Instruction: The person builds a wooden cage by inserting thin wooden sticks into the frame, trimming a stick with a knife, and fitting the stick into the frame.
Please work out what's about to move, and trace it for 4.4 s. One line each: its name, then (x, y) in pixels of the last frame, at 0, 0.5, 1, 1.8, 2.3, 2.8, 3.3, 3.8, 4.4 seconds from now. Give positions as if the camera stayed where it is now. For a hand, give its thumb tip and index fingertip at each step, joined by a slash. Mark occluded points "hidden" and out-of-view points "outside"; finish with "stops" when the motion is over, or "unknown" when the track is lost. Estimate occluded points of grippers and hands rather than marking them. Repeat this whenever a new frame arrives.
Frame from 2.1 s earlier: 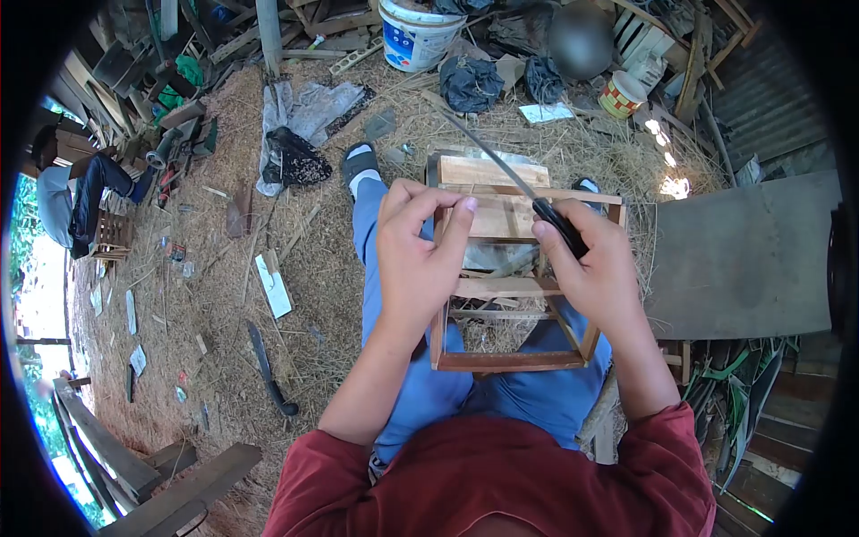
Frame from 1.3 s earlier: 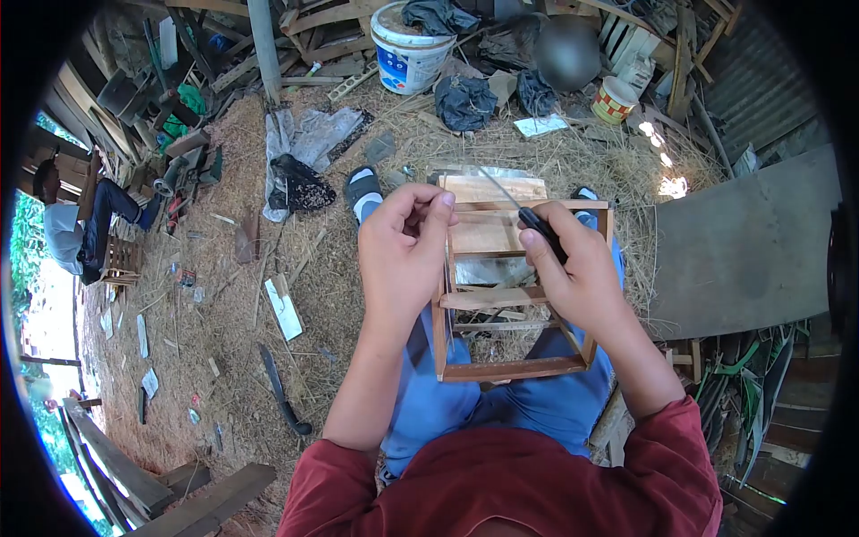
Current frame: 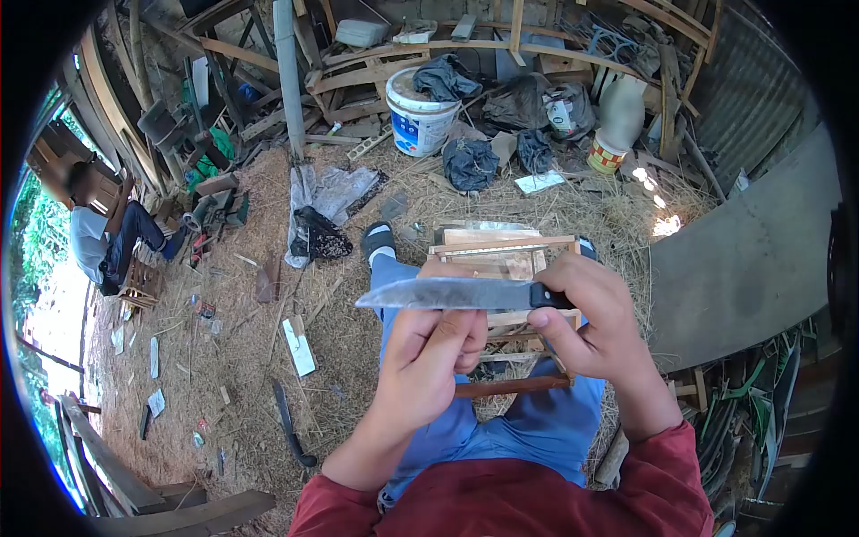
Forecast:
black-handled knife: (476, 294) (525, 240) (519, 234) (528, 242) (499, 312) (491, 338) (489, 353) (493, 351) (500, 338)
thin wooden stick: (459, 291) (508, 322) (510, 319) (508, 319) (471, 328) hidden hidden hidden hidden
left hand: (465, 301)/(476, 295) (495, 315)/(499, 327) (504, 324)/(503, 328) (500, 320)/(506, 325) (493, 314)/(502, 319) (505, 346)/(513, 342) (505, 362)/(513, 348) (507, 355)/(514, 344) (491, 353)/(500, 349)
right hand: (528, 317)/(544, 292) (530, 305)/(538, 298) (518, 312)/(518, 306) (519, 311)/(524, 307) (538, 328)/(554, 322) (533, 357)/(556, 336) (532, 368)/(557, 344) (530, 364)/(558, 341) (536, 345)/(567, 332)

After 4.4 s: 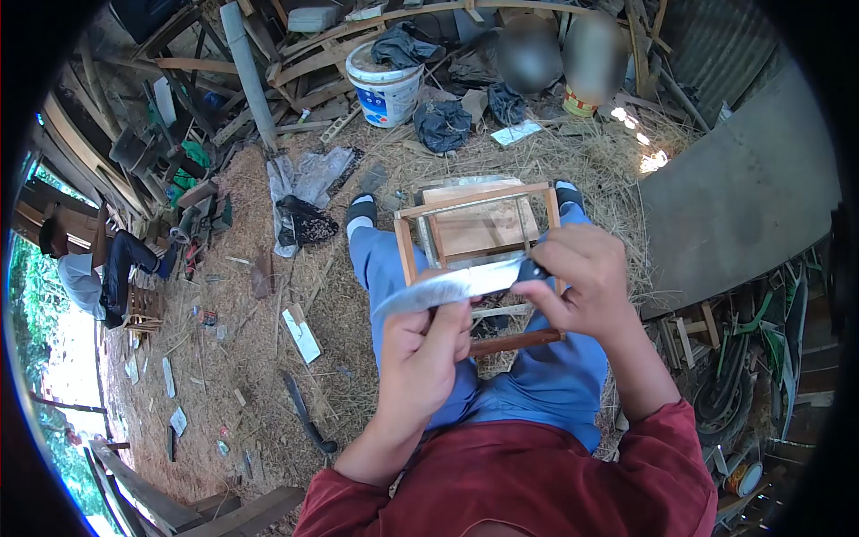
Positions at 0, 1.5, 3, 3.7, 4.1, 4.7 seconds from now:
black-handled knife: (472, 281) (478, 316) (463, 326) (465, 330) (466, 331) (478, 275)
left hand: (460, 296)/(471, 291) (486, 327)/(494, 313) (468, 334)/(470, 314) (475, 338)/(478, 323) (473, 334)/(476, 313) (458, 322)/(470, 322)
right hand: (513, 283)/(545, 265) (521, 325)/(551, 300) (504, 332)/(537, 302) (512, 340)/(543, 308) (512, 343)/(546, 312) (529, 275)/(552, 265)

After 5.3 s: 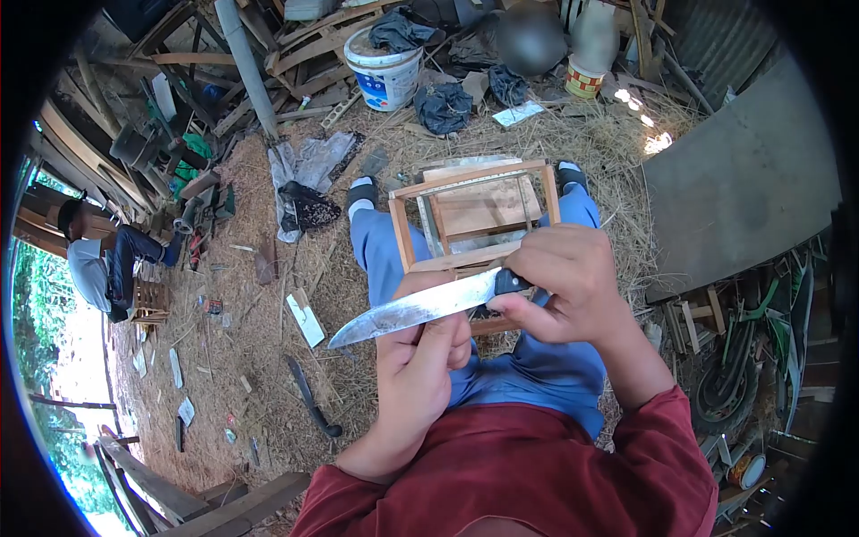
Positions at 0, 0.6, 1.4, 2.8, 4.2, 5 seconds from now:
black-handled knife: (443, 299) (442, 306) (493, 201) (481, 207) (466, 212) (475, 208)
thin wooden stick: hidden hidden (446, 299) (460, 279) (481, 265) (479, 269)
left hand: (450, 307)/(454, 293) (456, 310)/(455, 290) (437, 310)/(448, 301) (461, 288)/(458, 285) (474, 276)/(477, 278) (471, 277)/(477, 280)
right hand: (491, 308)/(520, 274) (488, 310)/(516, 277) (523, 228)/(556, 224) (498, 260)/(507, 260) (489, 266)/(493, 260) (488, 267)/(491, 260)

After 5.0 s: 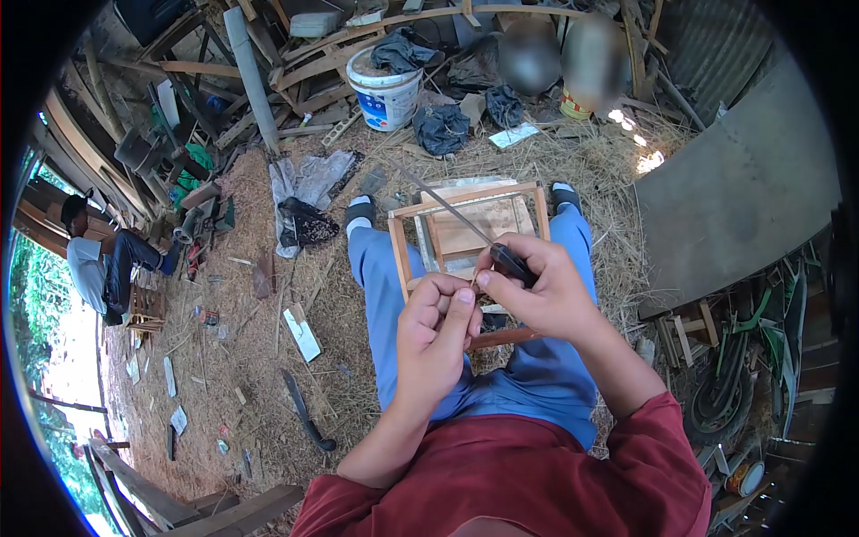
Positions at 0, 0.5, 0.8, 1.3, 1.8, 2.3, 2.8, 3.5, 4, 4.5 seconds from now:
black-handled knife: (471, 226) (457, 244) (480, 231) (474, 225) (470, 233) (551, 170) (567, 183) (477, 219) (491, 223) (491, 223)
thin wooden stick: (474, 282) (476, 282) (479, 278) (476, 280) (473, 283) (425, 302) (427, 299) (430, 295) (425, 211) (415, 260)
left hand: (466, 289)/(472, 292) (464, 285)/(467, 284) (468, 284)/(470, 281) (470, 285)/(470, 286) (465, 286)/(469, 282) (414, 249)/(422, 248) (434, 230)/(442, 247) (398, 214)/(409, 216) (391, 197)/(400, 193) (378, 218)/(387, 223)
right hand: (482, 280)/(485, 274) (488, 280)/(492, 273) (495, 273)/(494, 268) (482, 278)/(488, 274) (481, 286)/(485, 280) (545, 224)/(545, 239) (569, 192)/(560, 197) (510, 228)/(510, 226) (552, 187)/(551, 170) (487, 286)/(486, 279)

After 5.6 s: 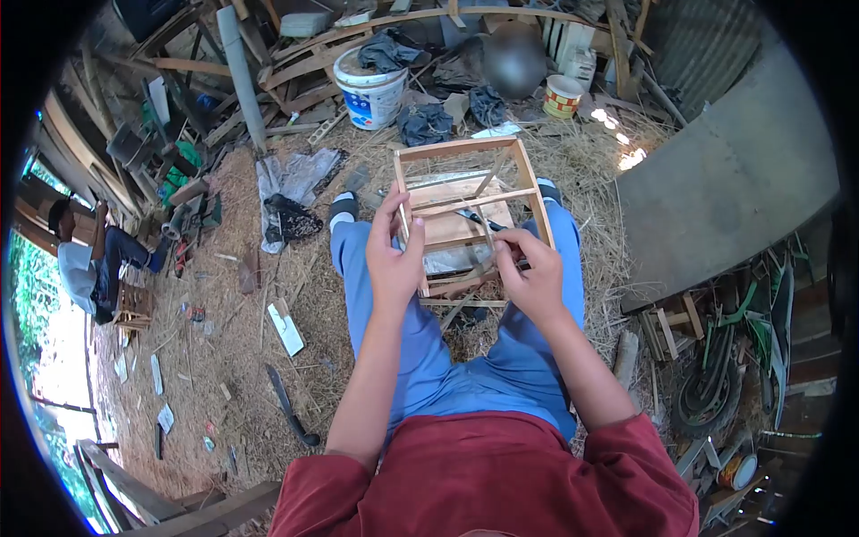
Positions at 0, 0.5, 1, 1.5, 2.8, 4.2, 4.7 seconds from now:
wooden cage frame: (470, 223) (483, 208) (469, 182) (463, 164) (456, 155) stops
thin wooden stick: (486, 231) (497, 212) (477, 138) (456, 115) (413, 122) stops
left hand: (421, 222)/(406, 194) (431, 184)/(419, 178) (398, 143)/(406, 150) (392, 142)/(396, 123) (394, 136)/(387, 125) stops
right hand: (499, 248)/(499, 241) (506, 233)/(510, 232) (481, 167)/(489, 175) (464, 127)/(471, 135) (413, 117)/(428, 133) stops

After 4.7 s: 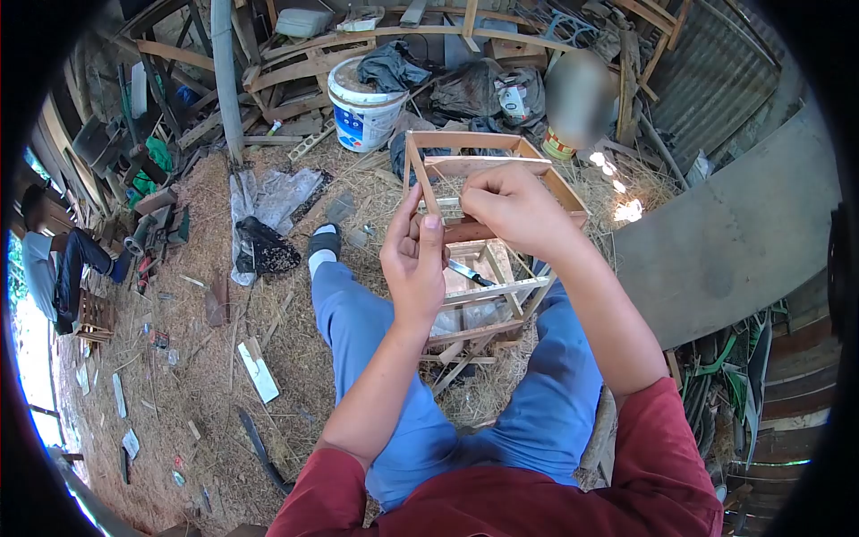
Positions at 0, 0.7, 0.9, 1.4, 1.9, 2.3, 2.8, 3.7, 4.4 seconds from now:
wooden cage frame: (490, 236) (491, 236) (493, 237) (494, 240) (496, 241) (497, 243) (498, 244) (499, 248) (510, 253)
thin wooden stick: (463, 197) (481, 245) (487, 251) (503, 259) (509, 269) (511, 270) (512, 277) (513, 305) (522, 293)
left hand: (434, 216)/(421, 189) (434, 220)/(424, 189) (438, 223)/(427, 191) (435, 228)/(435, 197) (449, 231)/(444, 200) (449, 234)/(448, 200) (456, 237)/(452, 201) (463, 265)/(463, 231) (487, 276)/(478, 243)
right hand: (463, 201)/(473, 214) (454, 207)/(464, 224) (459, 209)/(471, 220) (459, 201)/(475, 208) (467, 200)/(479, 213) (467, 210)/(480, 221) (476, 211)/(476, 227) (478, 223)/(479, 237) (508, 240)/(512, 252)

